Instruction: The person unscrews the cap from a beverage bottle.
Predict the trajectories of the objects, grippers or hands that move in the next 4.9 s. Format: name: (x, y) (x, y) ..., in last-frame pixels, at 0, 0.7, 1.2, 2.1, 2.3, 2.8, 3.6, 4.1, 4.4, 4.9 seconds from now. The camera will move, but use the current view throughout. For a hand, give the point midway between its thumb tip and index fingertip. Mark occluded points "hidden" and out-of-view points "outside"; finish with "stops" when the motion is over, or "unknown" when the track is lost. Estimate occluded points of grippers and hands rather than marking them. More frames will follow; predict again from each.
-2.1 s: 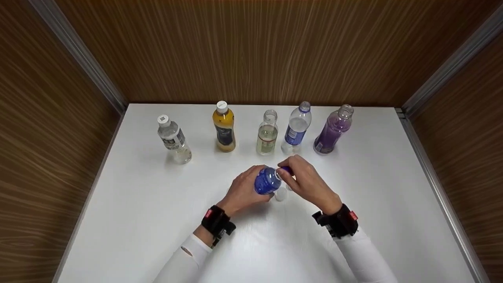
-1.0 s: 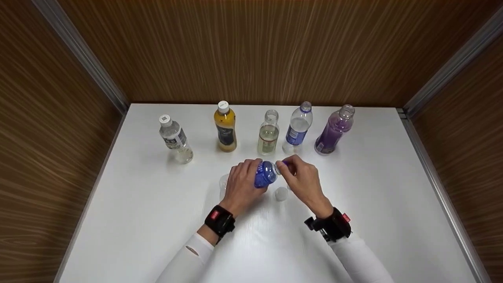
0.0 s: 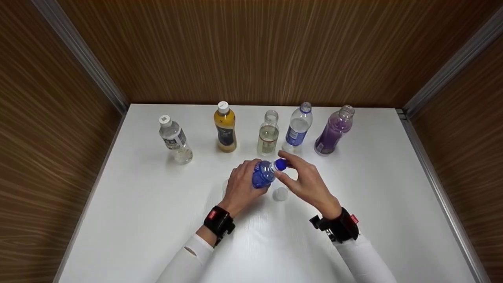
dark blue bottle cap: (281, 164) (283, 165) (280, 164) (280, 164) (281, 164) (280, 164) (280, 167) (282, 167) (283, 166) (295, 164)
right hand: (282, 161) (282, 163) (280, 161) (283, 158) (282, 160) (281, 162) (282, 164) (282, 163) (283, 163) (296, 162)

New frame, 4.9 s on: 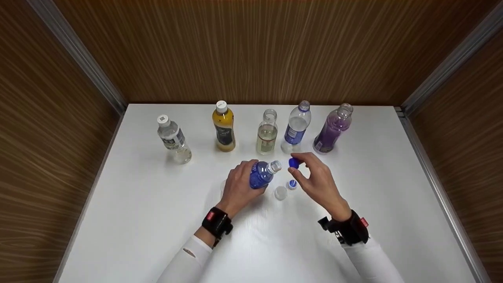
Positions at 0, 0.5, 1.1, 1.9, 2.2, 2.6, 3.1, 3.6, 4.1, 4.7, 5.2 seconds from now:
clear bottle with dark blue label: (251, 180) (248, 178) (247, 178) (245, 173) (248, 165) (249, 155) (255, 154) stops
dark blue bottle cap: (294, 163) (318, 172) (325, 184) stops
left hand: (266, 172) (262, 170) (260, 169) (259, 162) (260, 154) (259, 143) (263, 145) (257, 149) (224, 132) (222, 119) (227, 115)
right hand: (295, 161) (319, 170) (327, 183) (328, 183) (329, 174) (324, 170) stops

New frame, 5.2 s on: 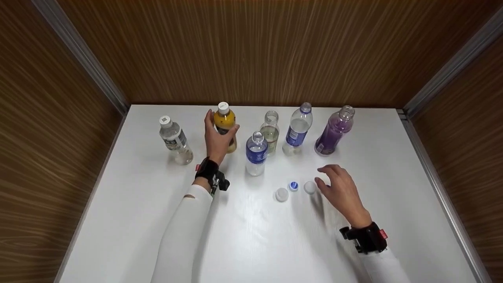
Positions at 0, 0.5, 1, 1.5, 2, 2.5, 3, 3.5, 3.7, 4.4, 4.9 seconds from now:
yellow drink bottle with dark label: (226, 130) (225, 130) (217, 140) (213, 159) (231, 173) (242, 181) (246, 183) (248, 184) stops
white bottle cap: (223, 107) (221, 107) (214, 118) (215, 137) (247, 157) (268, 167) (274, 171) stops
left hand: (228, 116) (230, 118) (224, 128) (224, 148) (243, 165) (258, 173) (263, 175) (265, 177) stops
right hand: (322, 173) (321, 173) (319, 173) (313, 169) (309, 157) (296, 153) (279, 163) (278, 168) stops

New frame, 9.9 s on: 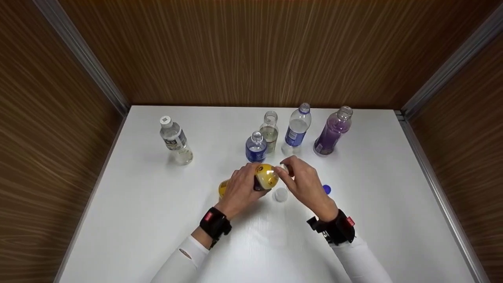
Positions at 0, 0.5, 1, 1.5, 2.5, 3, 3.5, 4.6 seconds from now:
right hand: (283, 167) (280, 166) (283, 155) (280, 164) (284, 156) (280, 161) (280, 165) (283, 161)

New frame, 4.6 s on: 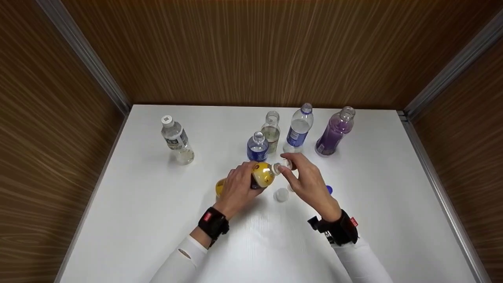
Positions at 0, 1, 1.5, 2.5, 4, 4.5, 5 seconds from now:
yellow drink bottle with dark label: (247, 180) (226, 170) (226, 170) (222, 163) (227, 139) stops
white bottle cap: (286, 164) (264, 190) (259, 192) stops
left hand: (265, 172) (240, 161) (238, 161) (233, 153) (235, 127) (236, 128) (233, 131)
right hand: (284, 161) (267, 190) (263, 191) (263, 189) (297, 180) stops

